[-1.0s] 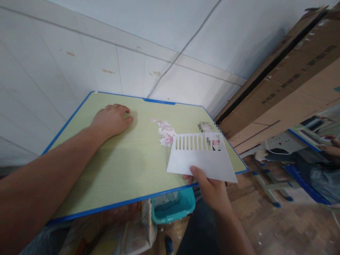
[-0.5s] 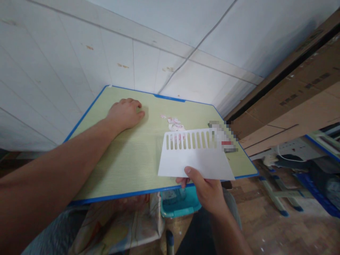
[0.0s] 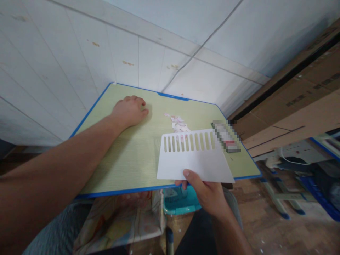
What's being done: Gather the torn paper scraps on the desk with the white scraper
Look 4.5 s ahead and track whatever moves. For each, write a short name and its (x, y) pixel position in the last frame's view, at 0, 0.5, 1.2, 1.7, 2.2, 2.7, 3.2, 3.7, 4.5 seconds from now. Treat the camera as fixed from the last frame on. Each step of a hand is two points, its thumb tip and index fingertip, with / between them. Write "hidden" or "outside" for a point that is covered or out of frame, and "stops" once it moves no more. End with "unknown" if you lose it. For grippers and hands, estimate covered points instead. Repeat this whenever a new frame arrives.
white slotted plastic scraper: (192, 156) (189, 158) (213, 132) (211, 132) (208, 136) (196, 146) (186, 153) (185, 154) (205, 127)
right hand: (182, 170)/(183, 186) (179, 174)/(178, 188) (201, 138)/(199, 147) (198, 138)/(195, 148) (198, 145)/(196, 154) (188, 159)/(189, 176) (178, 165)/(182, 185) (181, 166)/(180, 180) (194, 135)/(194, 144)

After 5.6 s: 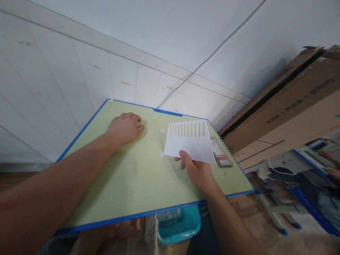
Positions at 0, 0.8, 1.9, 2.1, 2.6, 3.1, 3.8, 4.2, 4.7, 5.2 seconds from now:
white slotted plastic scraper: (189, 141) (189, 146) (198, 137) (191, 124) (192, 131) (184, 140) (187, 156) (194, 161) (198, 164) (196, 166)
small white paper scrap: hidden hidden hidden hidden (156, 158) (158, 163) (157, 179) (167, 190) (172, 196) (174, 201)
small white paper scrap: (162, 155) (163, 170) (183, 167) stops
right hand: (180, 152)/(180, 165) (182, 157)/(182, 170) (189, 147)/(190, 152) (186, 132)/(185, 135) (184, 141)/(186, 149) (175, 153)/(178, 165) (180, 167)/(181, 180) (187, 174)/(190, 188) (193, 177)/(196, 190) (194, 179)/(198, 190)

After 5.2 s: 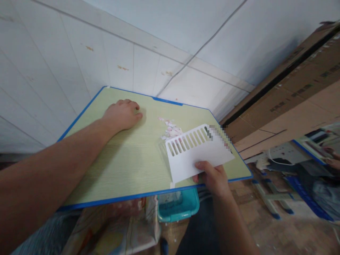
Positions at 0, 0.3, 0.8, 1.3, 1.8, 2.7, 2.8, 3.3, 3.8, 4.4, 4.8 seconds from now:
white slotted plastic scraper: (194, 152) (194, 152) (192, 154) (206, 144) (211, 140) (179, 114) (180, 114) (176, 117) (171, 116) (173, 120) (168, 126)
left hand: (140, 113)/(137, 109) (140, 113)/(137, 109) (140, 113)/(137, 109) (140, 113)/(137, 109) (140, 113)/(137, 110) (138, 113)/(135, 110) (137, 113)/(135, 110) (137, 110)/(134, 109) (135, 108)/(132, 104) stops
right hand: (193, 164)/(196, 175) (192, 164)/(195, 175) (192, 165)/(195, 173) (200, 152)/(201, 154) (201, 145)/(201, 155) (172, 122)/(174, 132) (174, 121)/(177, 132) (171, 128)/(175, 138) (165, 127)/(171, 137) (166, 133)/(172, 144) (163, 140)/(170, 149)

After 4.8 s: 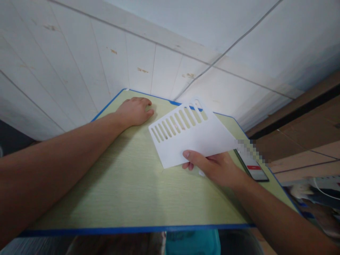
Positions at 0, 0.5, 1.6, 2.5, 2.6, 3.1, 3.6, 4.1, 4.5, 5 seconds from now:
white slotted plastic scraper: (188, 136) (185, 141) (172, 157) (178, 145) (206, 119) (208, 117) (203, 121) (204, 122) (200, 123) (199, 121)
right hand: (181, 154)/(188, 166) (179, 161)/(188, 174) (167, 184)/(176, 196) (173, 163)/(180, 174) (192, 132)/(196, 146) (198, 127)/(200, 133) (194, 133)/(196, 142) (190, 135)/(194, 147) (190, 135)/(192, 146) (187, 134)/(191, 148)

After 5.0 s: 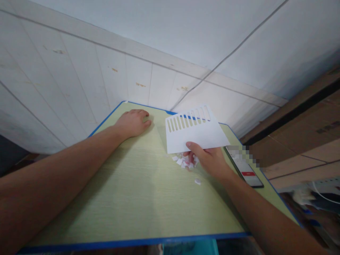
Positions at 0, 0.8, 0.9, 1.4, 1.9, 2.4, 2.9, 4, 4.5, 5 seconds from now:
white slotted plastic scraper: (193, 131) (186, 138) (184, 139) (178, 145) (171, 155) (173, 158) (162, 175) (185, 122) (204, 137) (195, 124)
pile of torn pink and white paper scraps: (185, 159) (185, 159) (185, 159) (185, 159) (185, 159) (185, 159) (185, 159) (185, 159) (186, 154) (186, 148)
right hand: (183, 144)/(187, 157) (178, 150)/(184, 160) (177, 151)/(183, 160) (172, 161)/(179, 167) (166, 177)/(179, 190) (167, 183)/(178, 190) (159, 204)/(169, 200) (192, 127)/(185, 126) (207, 147)/(202, 151) (198, 135)/(199, 136)

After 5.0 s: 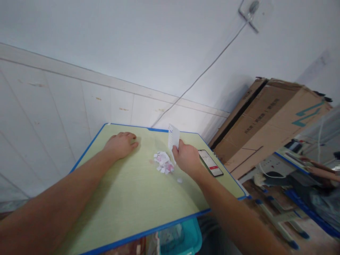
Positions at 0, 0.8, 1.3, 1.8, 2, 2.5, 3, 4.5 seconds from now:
white slotted plastic scraper: (174, 138) (182, 147) (190, 145) (200, 157) (203, 158) (199, 154) (209, 160) (205, 163)
left hand: (136, 142)/(134, 138) (137, 142)/(134, 138) (136, 141)/(133, 138) (134, 140)/(131, 139) (131, 145)/(127, 142) (133, 139)/(128, 138) (135, 140)/(131, 138) (135, 141)/(132, 138)
right hand: (177, 146)/(177, 147) (178, 150)/(183, 157) (186, 150)/(188, 155) (194, 158)/(193, 163) (192, 163)/(194, 164) (188, 161)/(191, 166) (197, 166)/(196, 176) (194, 170)/(194, 182)

